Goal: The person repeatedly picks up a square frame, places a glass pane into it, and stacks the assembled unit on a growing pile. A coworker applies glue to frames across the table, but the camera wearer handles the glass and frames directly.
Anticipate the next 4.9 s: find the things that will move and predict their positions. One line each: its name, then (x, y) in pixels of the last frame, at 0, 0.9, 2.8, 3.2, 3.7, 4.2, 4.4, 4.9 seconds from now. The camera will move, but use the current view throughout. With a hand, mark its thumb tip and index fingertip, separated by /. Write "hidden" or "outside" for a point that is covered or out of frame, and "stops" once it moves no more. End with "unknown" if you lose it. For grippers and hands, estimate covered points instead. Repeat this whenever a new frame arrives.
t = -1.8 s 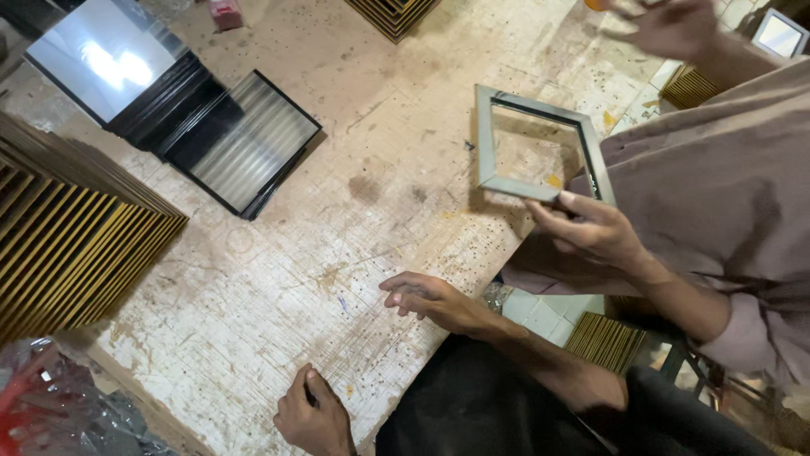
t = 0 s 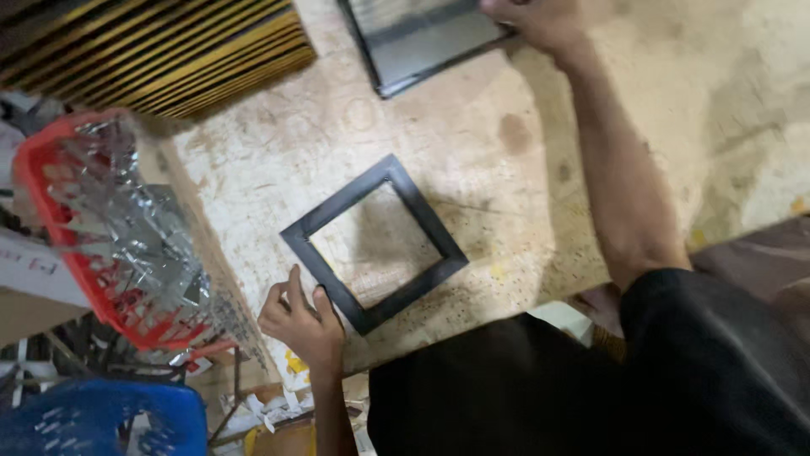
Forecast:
dark square frame: (373, 243) (380, 260) outside stops
square mirror pane: (433, 32) (388, 252) outside stops
left hand: (320, 289)/(296, 271) (348, 297)/(319, 273) outside (341, 292)/(337, 283) (350, 298)/(347, 288) stops
right hand: outside (433, 267)/(433, 219) outside (494, 217)/(484, 209) (490, 244)/(485, 224) (516, 266)/(517, 230) (493, 274)/(488, 252) (521, 274)/(549, 232)

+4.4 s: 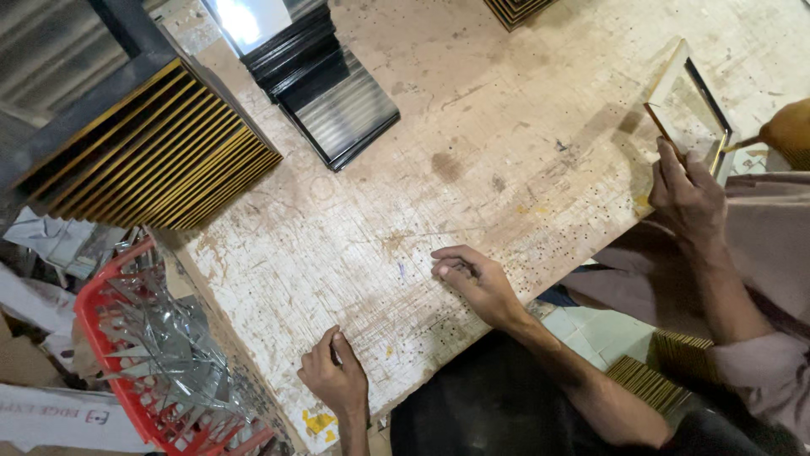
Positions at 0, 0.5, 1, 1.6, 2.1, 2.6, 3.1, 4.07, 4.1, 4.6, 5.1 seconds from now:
dark square frame: (690, 111) (690, 111) (690, 111) (690, 111) (390, 226) (352, 248) (361, 262) (363, 266) (362, 266) (316, 231) (75, 78)
square mirror pane: (339, 108) (339, 108) (339, 108) (339, 108) (339, 108) (339, 108) (429, 52) (368, 264) (367, 265) (322, 234) (64, 54)
left hand: (339, 335)/(335, 329) (340, 337)/(337, 329) (342, 336)/(339, 329) (341, 333)/(340, 326) (357, 307)/(347, 298) (339, 335)/(326, 324) (349, 331)/(330, 323) (357, 328)/(329, 314) (354, 329)/(326, 315) (295, 314)/(256, 316) outside
right hand: (445, 272)/(437, 255) (464, 262)/(476, 220) (500, 242)/(488, 215) (680, 153)/(702, 133) (435, 236)/(466, 180) (413, 92)/(420, 62) (458, 33)/(470, 13) (406, 265)/(398, 237) (407, 265)/(401, 234) (370, 201)/(363, 158) outside

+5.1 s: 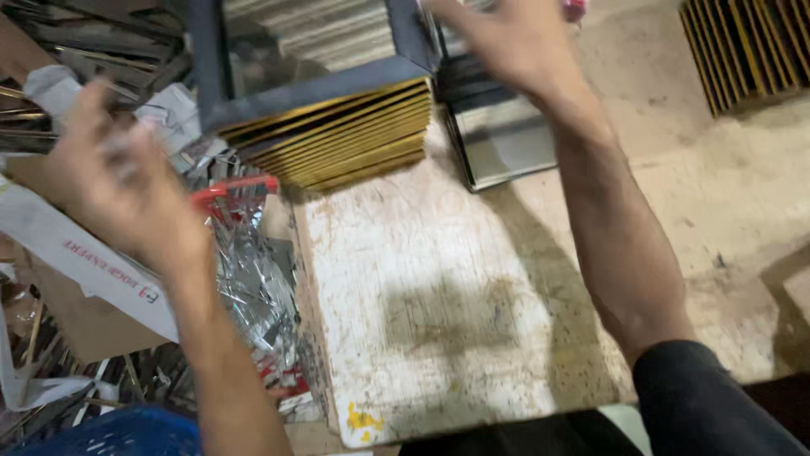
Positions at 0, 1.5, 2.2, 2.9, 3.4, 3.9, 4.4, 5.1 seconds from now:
dark square frame: outside outside outside (685, 269) (450, 318) (452, 310) (461, 311) (451, 315)
square mirror pane: (506, 133) (506, 133) (506, 133) (506, 133) (506, 133) (513, 157) (473, 306) (451, 316)
left hand: (153, 140)/(113, 118) (411, 361)/(411, 348) (412, 358)/(413, 349) (408, 361)/(410, 353) (389, 366)/(363, 337) (400, 360)/(368, 334) (430, 358)/(404, 329) (419, 361)/(387, 340)
right hand: (481, 10)/(493, 17) (723, 336)/(649, 295) (688, 324)/(632, 307) (637, 321)/(618, 336) (531, 317)/(525, 315) (562, 132)/(569, 140) (540, 305)/(541, 278) (508, 333)/(524, 285)

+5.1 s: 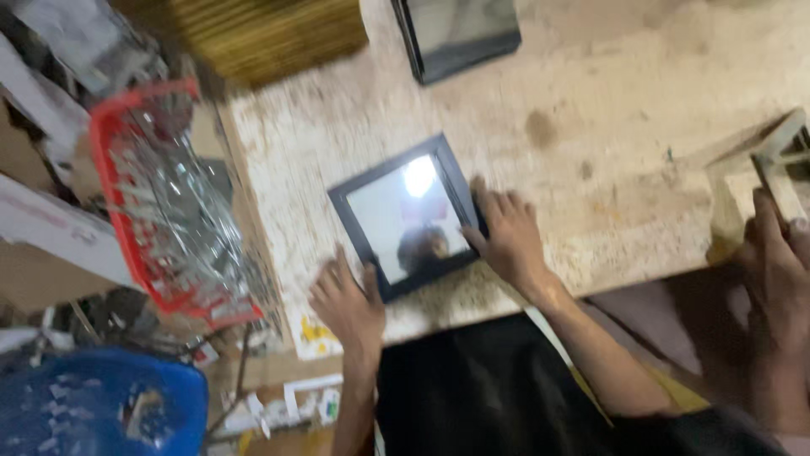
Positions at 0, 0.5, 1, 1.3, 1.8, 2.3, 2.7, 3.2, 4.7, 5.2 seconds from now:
dark square frame: (405, 218) outside outside outside outside hidden hidden hidden hidden hidden
square mirror pane: (405, 218) outside outside hidden hidden hidden hidden hidden hidden hidden
dark square frame: (787, 165) (787, 165) (787, 165) (787, 165) (787, 165) (787, 165) (787, 165) (787, 165) (787, 165) (409, 185)
square mirror pane: (462, 28) (462, 28) (462, 28) (462, 28) (462, 28) (462, 28) (462, 28) (462, 28) outside (438, 191)
left hand: (373, 265)/(339, 245) (190, 91)/(125, 60) outside (350, 270)/(352, 254) (357, 268)/(358, 258) (358, 269)/(362, 259) (358, 268)/(361, 259) (359, 269)/(362, 260) (345, 257)/(323, 237) (378, 240)/(353, 211)
right hand: (462, 231)/(477, 180) outside outside (492, 222)/(487, 214) (507, 232)/(504, 225) (521, 243)/(518, 237) (539, 233)/(526, 220) (686, 219)/(648, 186) outside (486, 203)/(494, 176)

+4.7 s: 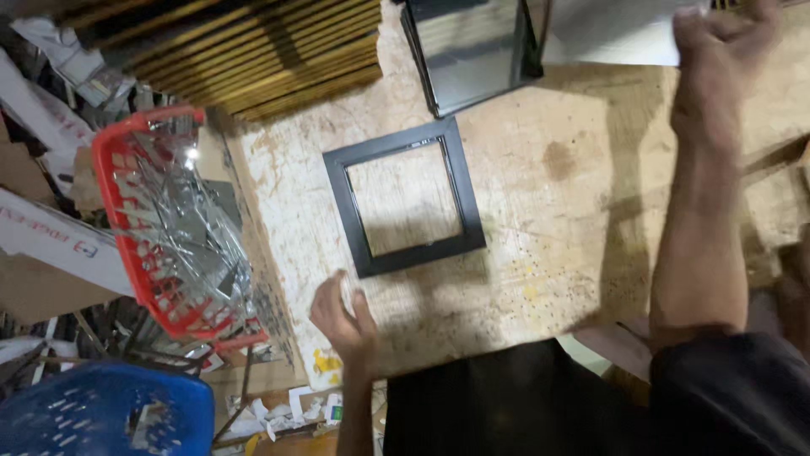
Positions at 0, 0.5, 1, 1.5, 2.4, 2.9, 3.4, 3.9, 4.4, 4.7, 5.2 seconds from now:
dark square frame: (404, 198) (419, 219) (426, 220) (403, 225) (418, 230) outside outside outside hidden hidden hidden
square mirror pane: (614, 25) (451, 229) (429, 222) (401, 225) (418, 233) outside hidden hidden hidden hidden hidden
dark square frame: hidden outside outside outside outside outside outside outside (550, 175) (512, 174) (416, 246)
left hand: (360, 291)/(337, 270) (394, 273)/(367, 245) (403, 269)/(369, 243) (385, 275)/(358, 244) (398, 285)/(358, 268) outside (42, 188)/(20, 164) (389, 292)/(383, 278) (404, 282)/(404, 259) (473, 241)/(445, 210) (369, 289)/(352, 275)
right hand: (679, 29)/outside (503, 238)/(512, 210) (481, 235)/(485, 205) (452, 254)/(461, 215) (477, 264)/(490, 210) unknown

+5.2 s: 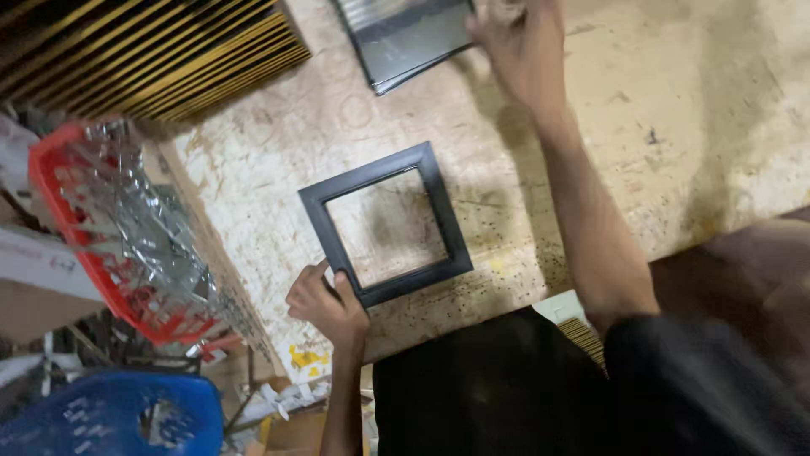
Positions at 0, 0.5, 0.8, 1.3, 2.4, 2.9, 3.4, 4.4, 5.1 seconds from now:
dark square frame: (386, 225) (382, 231) (386, 231) (383, 235) (369, 233) hidden hidden hidden hidden
square mirror pane: (411, 32) outside (429, 212) (387, 229) (374, 226) hidden hidden hidden hidden
dark square frame: hidden (795, 159) (795, 159) (795, 159) (795, 159) (795, 159) (795, 159) (795, 159) (489, 162)
left hand: (341, 275)/(323, 263) (347, 268)/(320, 251) (353, 265)/(331, 243) (359, 261)/(334, 243) (335, 285)/(298, 264) unknown
right hand: (469, 38)/(491, 12) outside (477, 225)/(486, 179) (427, 237)/(435, 194) (450, 230)/(465, 174) unknown

